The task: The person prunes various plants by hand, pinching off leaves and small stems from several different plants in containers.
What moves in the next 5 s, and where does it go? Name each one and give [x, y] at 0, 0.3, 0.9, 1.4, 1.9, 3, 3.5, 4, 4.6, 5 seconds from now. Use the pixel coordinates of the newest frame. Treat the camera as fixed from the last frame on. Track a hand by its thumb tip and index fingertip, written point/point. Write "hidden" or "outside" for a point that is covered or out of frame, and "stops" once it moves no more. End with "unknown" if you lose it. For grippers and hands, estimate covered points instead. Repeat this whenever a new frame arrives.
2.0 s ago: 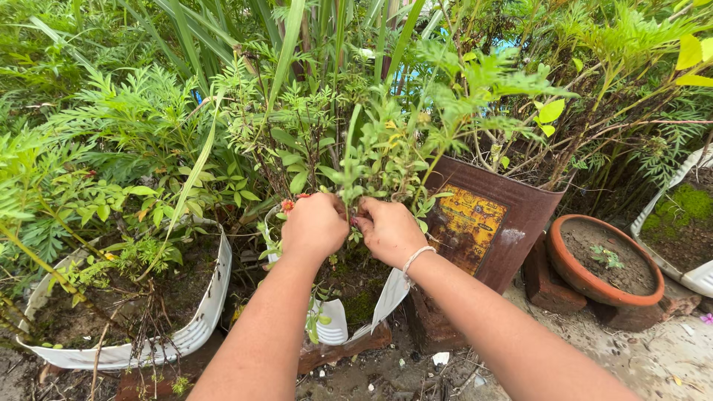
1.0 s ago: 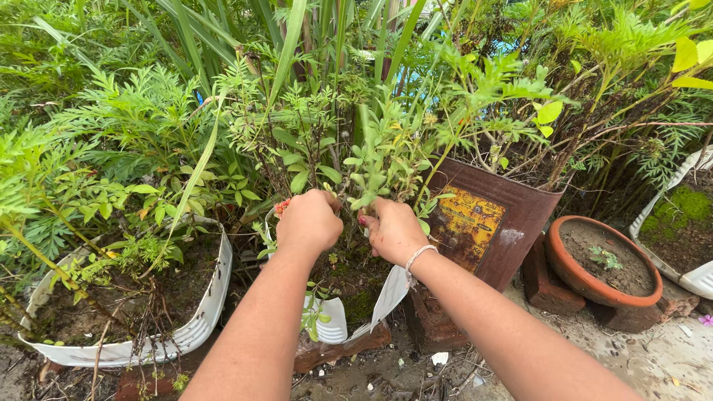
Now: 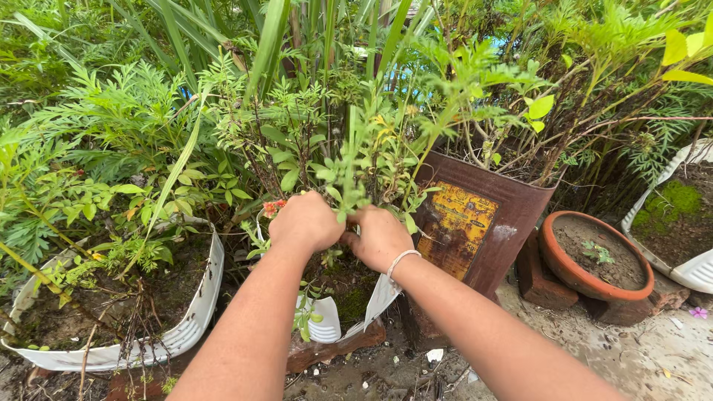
left hand: [339, 220]/[316, 217] [340, 217]/[315, 206] [336, 229]/[322, 219] [333, 213]/[324, 208] [306, 221]/[303, 223] [323, 228]/[323, 238] [319, 231]/[321, 232] [314, 274]/[315, 279] [333, 246]/[329, 238] [326, 247]/[323, 239]
right hand: [345, 239]/[349, 221] [354, 227]/[354, 220] [370, 240]/[359, 217] [360, 229]/[350, 215] [341, 242]/[354, 237] [326, 253]/[327, 249] [353, 284]/[335, 253] [337, 263]/[335, 254] [387, 299]/[399, 271] [390, 309]/[392, 294]

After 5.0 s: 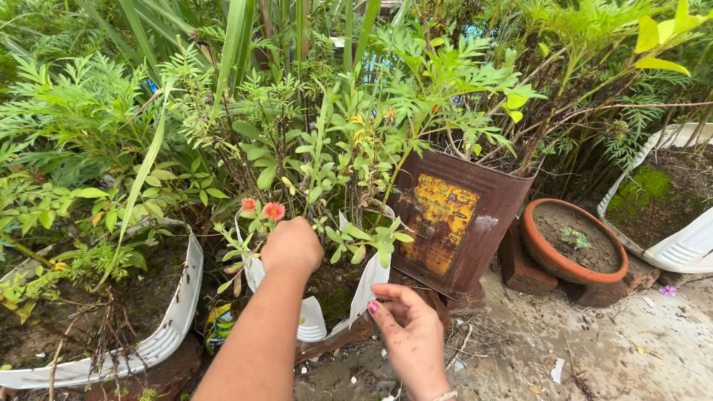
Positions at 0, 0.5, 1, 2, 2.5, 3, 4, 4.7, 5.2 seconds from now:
leafy flowering plant with yellowing leaves: [336, 167] [341, 166] [364, 155] [355, 161] [363, 154] [363, 151] [361, 155] [356, 157] [355, 158]
left hand: [307, 248]/[303, 238] [313, 255]/[310, 256] [371, 210]/[356, 186] [342, 180]/[333, 187] [348, 180]/[344, 180] [348, 183]/[353, 187] [340, 189]/[351, 184] [342, 205]/[342, 204] [361, 198]/[360, 202]
right hand: [374, 309]/[376, 293] [412, 220]/[393, 206] [398, 206]/[392, 190] [410, 183]/[424, 185] [374, 199]/[369, 178] [368, 196]/[371, 186] [383, 197]/[388, 190] [402, 178]/[398, 185] [366, 211]/[370, 195]

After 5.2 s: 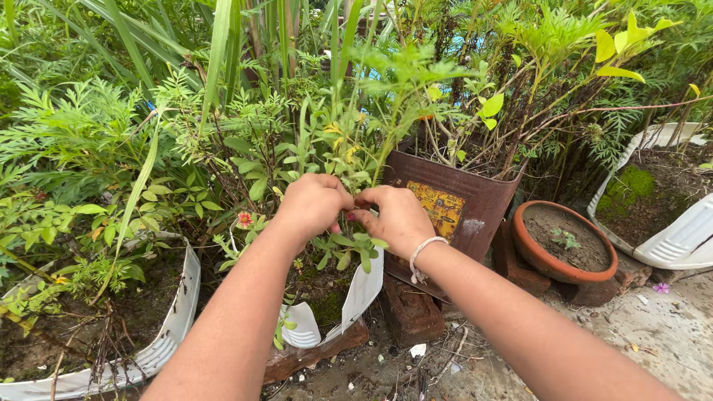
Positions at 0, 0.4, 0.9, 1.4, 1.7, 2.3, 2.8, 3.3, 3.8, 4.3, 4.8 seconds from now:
left hand: [348, 204]/[347, 208] [343, 219]/[342, 210] [344, 218]/[344, 213] [341, 216]/[339, 219] [343, 229]/[345, 225] [341, 230]/[343, 221] [335, 223]/[328, 217] [346, 230]/[344, 223] [344, 229]/[348, 216] [339, 217]/[343, 204] [330, 206]/[327, 201]
right hand: [353, 217]/[356, 201] [368, 213]/[368, 206] [365, 208]/[363, 210] [358, 223]/[361, 213] [365, 224]/[361, 215] [364, 225]/[363, 219] [358, 226]/[354, 214] [357, 231]/[349, 207] [358, 227]/[355, 217] [360, 234]/[354, 218] [356, 229]/[353, 210]

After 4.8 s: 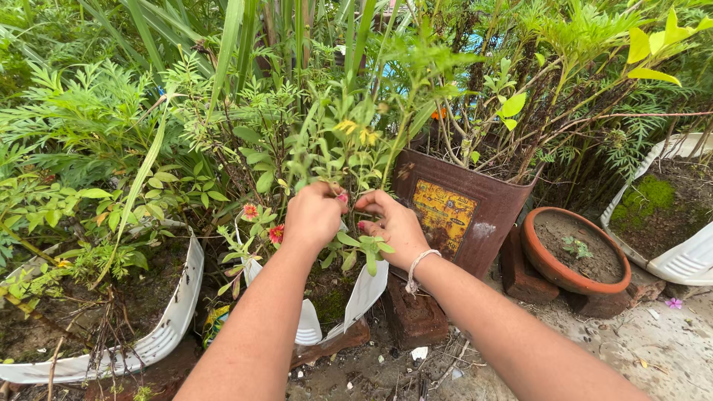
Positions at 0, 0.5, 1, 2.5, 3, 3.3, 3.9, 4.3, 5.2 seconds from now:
left hand: [342, 202]/[339, 197] [329, 202]/[333, 196] [332, 199]/[334, 197] [345, 199]/[344, 195] [354, 207]/[351, 204] [354, 210]/[350, 209] [357, 217]/[352, 208] [342, 210]/[341, 191] [346, 206]/[344, 199]
right hand: [367, 226]/[364, 207] [361, 218]/[366, 213] [367, 222]/[366, 221] [377, 196]/[370, 196] [363, 202]/[360, 202] [368, 200]/[362, 205] [381, 170]/[385, 205] [402, 180]/[403, 167] [362, 235]/[370, 216]

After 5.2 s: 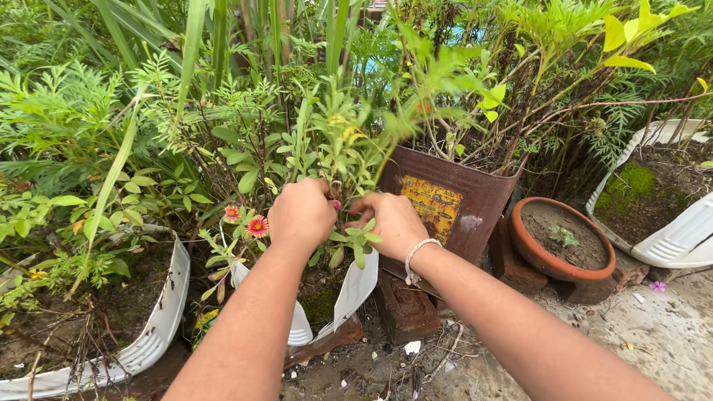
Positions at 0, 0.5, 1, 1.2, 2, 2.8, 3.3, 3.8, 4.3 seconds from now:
leafy flowering plant with yellowing leaves: [339, 165] [334, 159] [339, 165] [340, 163] [346, 160] [350, 158] [350, 156] [348, 161] [354, 160]
left hand: [331, 205]/[328, 198] [330, 204]/[334, 197] [321, 251]/[327, 239] [331, 237]/[333, 226] [359, 214]/[356, 203] [351, 179]/[344, 175] [350, 181]/[343, 164] [359, 198]/[349, 192] [354, 191]/[351, 178]
right hand: [348, 234]/[356, 214] [343, 217]/[347, 188] [363, 225]/[355, 179] [383, 214]/[362, 178] [370, 228]/[363, 185] [372, 193]/[372, 193] [389, 201]/[372, 180] [356, 176]/[360, 171] [369, 177]/[372, 175]

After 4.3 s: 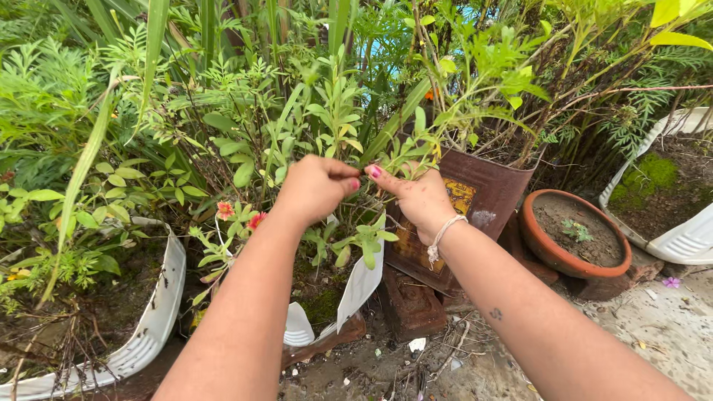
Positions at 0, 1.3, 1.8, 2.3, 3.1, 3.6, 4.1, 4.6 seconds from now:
left hand: [356, 187]/[353, 173] [350, 183]/[352, 183] [349, 202]/[353, 195] [354, 205]/[344, 184] [351, 202]/[361, 197] [361, 213]/[350, 198] [334, 223]/[341, 207] [332, 210]/[336, 214]
right hand: [373, 173]/[376, 171] [376, 176]/[372, 172] [373, 175]/[402, 189] [382, 179]/[384, 184] [379, 182]/[376, 184] [384, 180]/[376, 179] [385, 181]/[378, 180] [378, 180]/[377, 179]

